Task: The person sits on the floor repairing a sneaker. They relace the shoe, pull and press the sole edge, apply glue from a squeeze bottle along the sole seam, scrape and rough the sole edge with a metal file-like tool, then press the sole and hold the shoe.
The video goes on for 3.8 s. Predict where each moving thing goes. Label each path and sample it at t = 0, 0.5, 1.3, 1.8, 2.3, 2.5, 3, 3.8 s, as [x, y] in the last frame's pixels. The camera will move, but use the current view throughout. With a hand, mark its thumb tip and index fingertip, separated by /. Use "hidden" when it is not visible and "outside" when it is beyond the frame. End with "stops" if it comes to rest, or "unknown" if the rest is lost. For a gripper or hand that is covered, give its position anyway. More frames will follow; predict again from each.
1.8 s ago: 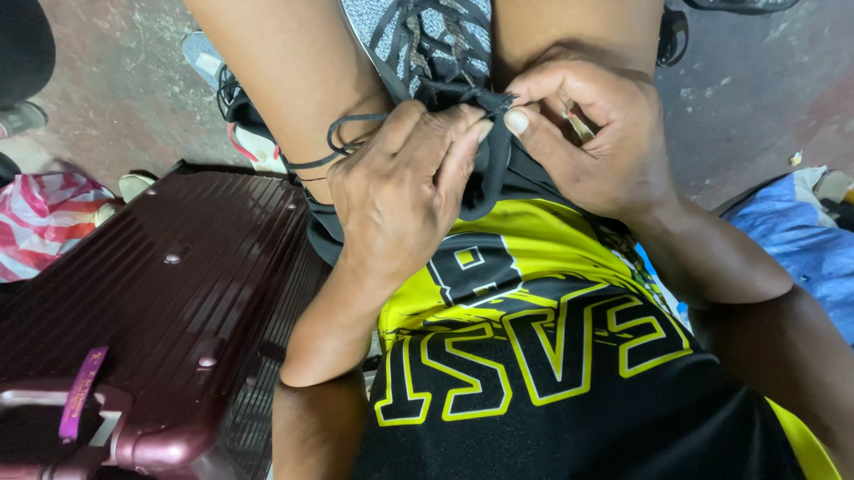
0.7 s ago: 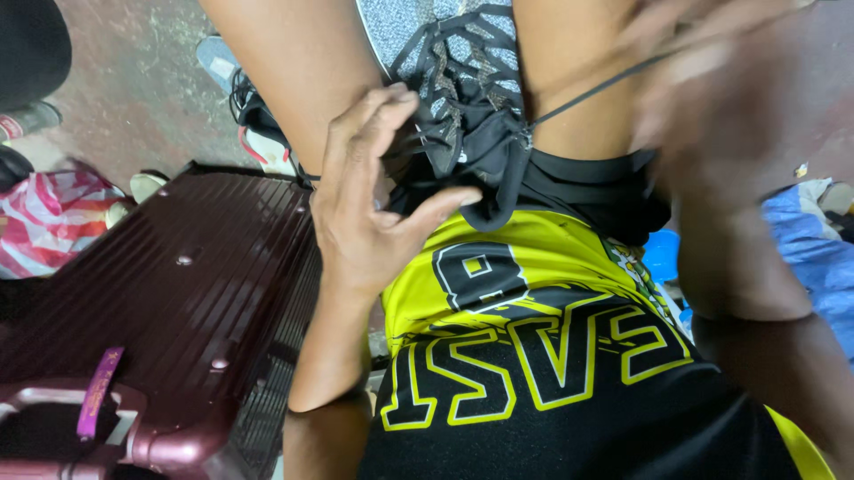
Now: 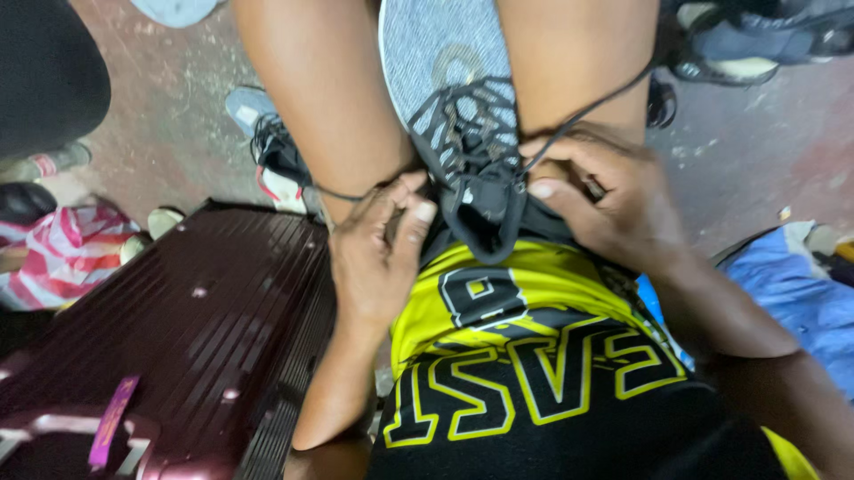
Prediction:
grey and black Nike sneaker: [464, 120] [469, 87] [479, 95] [496, 104] [510, 84] [507, 86] [508, 65] [508, 85]
left hand: [419, 202]/[410, 179] [497, 173]/[501, 158] [516, 179]/[512, 118] [408, 213]/[428, 219] [488, 232]/[537, 192] [504, 211]/[534, 186] [560, 204]/[539, 171] [547, 188]/[556, 146]
right hand: [553, 181]/[545, 160] [550, 131]/[534, 146] [530, 173]/[543, 154] [624, 91]/[643, 83] [601, 111]/[606, 105] [563, 108]/[577, 99] [582, 136]/[576, 129] [593, 158]/[561, 170]

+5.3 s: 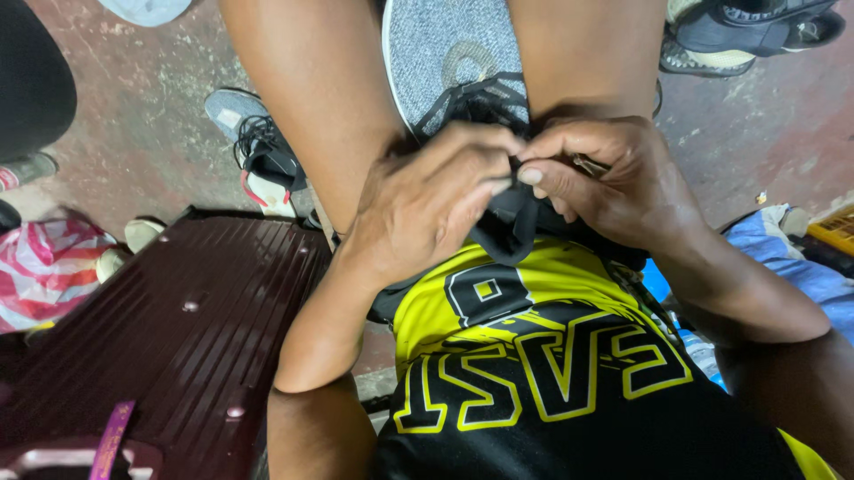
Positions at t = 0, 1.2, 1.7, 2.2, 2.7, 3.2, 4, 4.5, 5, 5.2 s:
grey and black Nike sneaker: [467, 107] [467, 122] [463, 104] [524, 42] [442, 18] [571, 153] [563, 141] [550, 135] [548, 134] [531, 134]
left hand: [495, 185]/[499, 168] [428, 197]/[412, 196] [397, 173]/[377, 156] [446, 121]/[486, 114] [467, 129]/[483, 81] [471, 224]/[513, 178] [558, 123]/[549, 70] [558, 108]/[547, 63] [567, 104]/[551, 60] [519, 142]/[477, 61]
right hand: [528, 168]/[523, 164] [563, 133]/[566, 130] [505, 263]/[507, 220] [610, 126]/[604, 127] [565, 134]/[565, 89] [659, 48]/outside [586, 130]/[587, 71] [556, 115]/[572, 55] [572, 90]/[574, 63] [570, 96]/[572, 56]

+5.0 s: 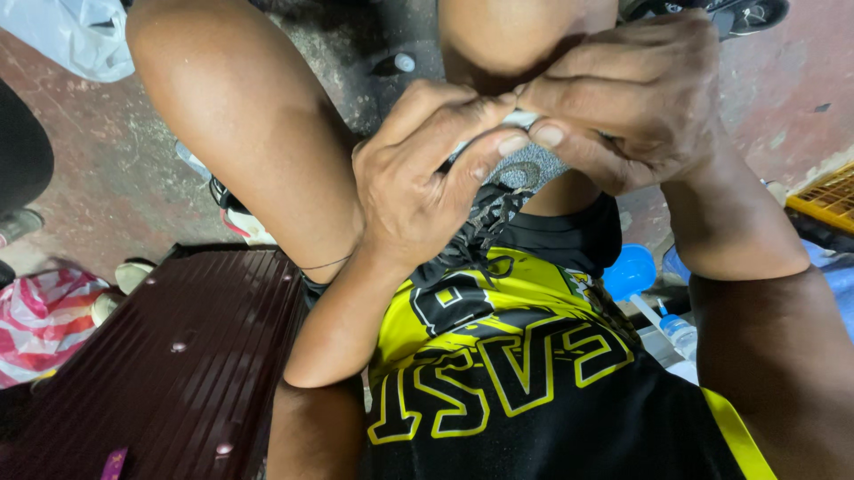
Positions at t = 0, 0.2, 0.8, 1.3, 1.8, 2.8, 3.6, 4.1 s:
grey and black Nike sneaker: [507, 173] [492, 170] [486, 180] [410, 158] [424, 157] [433, 215] [378, 143] [559, 31]
left hand: [523, 142]/[500, 98] [479, 182]/[423, 102] [460, 173]/[432, 120] [328, 116]/[362, 98] [348, 126]/[358, 97] [383, 154]/[363, 129] [219, 36]/[207, 23] outside
right hand: [528, 125]/[528, 95] [527, 130]/[526, 86] [555, 131]/[546, 93] [493, 144]/[497, 94] [454, 102]/[461, 72] [444, 216]/[464, 178] [510, 266]/[484, 239] [645, 139]/[668, 114]

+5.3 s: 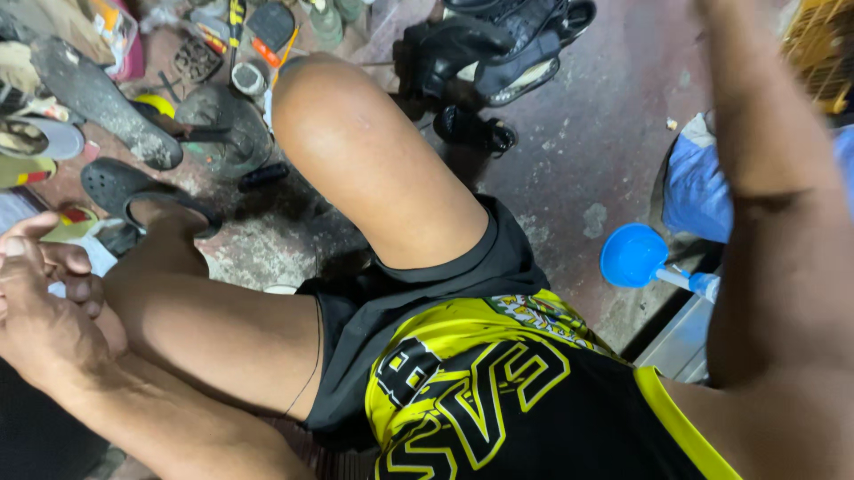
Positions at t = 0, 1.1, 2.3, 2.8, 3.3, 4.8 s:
grey and black Nike sneaker: [201, 373] [201, 373] [217, 350] [103, 447] outside outside
translucent glue squeeze bottle: [57, 289] hidden [217, 177] [227, 193] hidden hidden
left hand: [9, 245]/[46, 226] [55, 308]/[64, 286] [240, 328]/[240, 354] [136, 439]/[123, 447] outside outside
right hand: outside/[600, 7] [211, 221]/[196, 201] [210, 166]/[234, 172] [222, 185]/[234, 186] [288, 181]/[267, 156] [238, 216]/[232, 208]

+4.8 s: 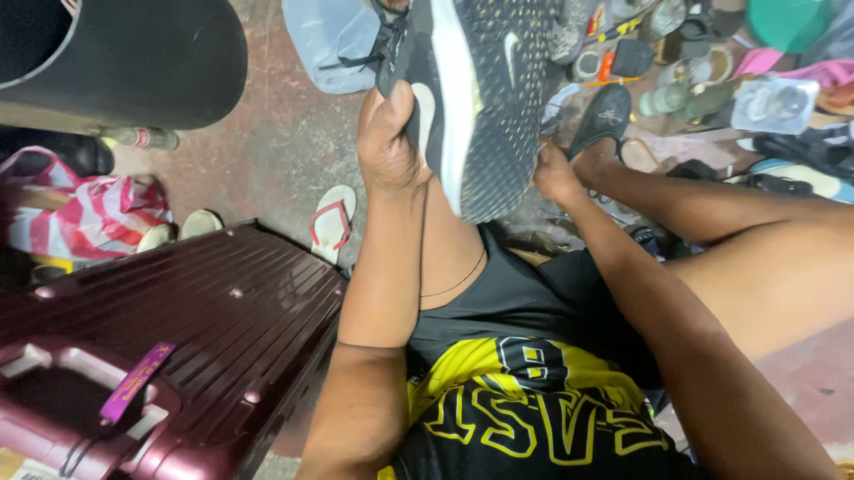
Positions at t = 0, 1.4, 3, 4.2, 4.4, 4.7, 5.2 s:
grey and black Nike sneaker: [474, 87] [569, 138] [477, 175] [459, 181] [462, 178] [464, 180] [472, 182]
translucent glue squeeze bottle: hidden [736, 107] hidden [533, 152] [539, 155] [554, 150] [588, 178]
left hand: [394, 88]/[431, 51] [510, 113]/[528, 100] [474, 207]/[448, 182] [465, 215]/[441, 198] [473, 220]/[448, 200] [481, 222]/[470, 215] [492, 234]/[486, 228]
right hand: [520, 153]/[515, 143] [755, 107]/[741, 76] unknown

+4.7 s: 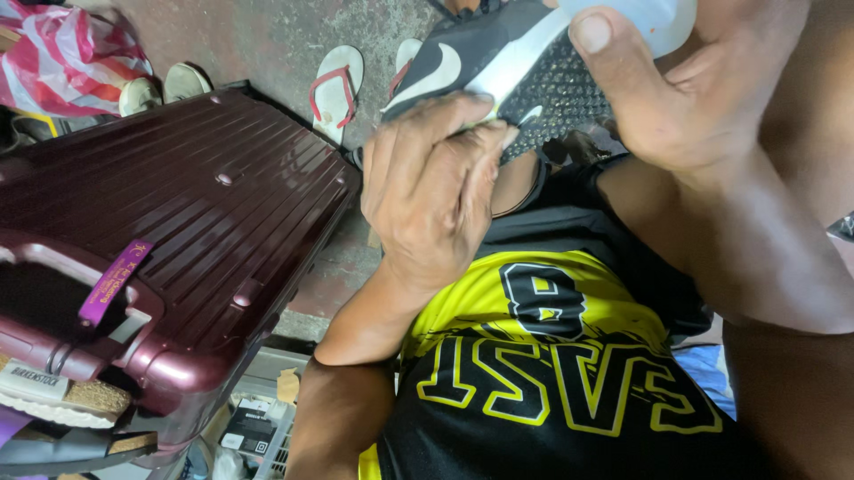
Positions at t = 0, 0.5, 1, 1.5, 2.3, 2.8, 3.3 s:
translucent glue squeeze bottle: [647, 20] [682, 69] [635, 115] [621, 128] [625, 130] [637, 119] [630, 126]
left hand: [511, 137]/[497, 127] [523, 151]/[517, 145] [525, 154]/[518, 149] [529, 158]/[526, 150] [531, 153]/[530, 150] [528, 149]/[529, 150] [527, 147]/[532, 146]
right hand: [606, 65]/[623, 19] [646, 112]/[636, 87] [610, 155]/[611, 87] [604, 170]/[604, 103] [606, 171]/[605, 106] [614, 160]/[615, 92] [606, 155]/[610, 98]

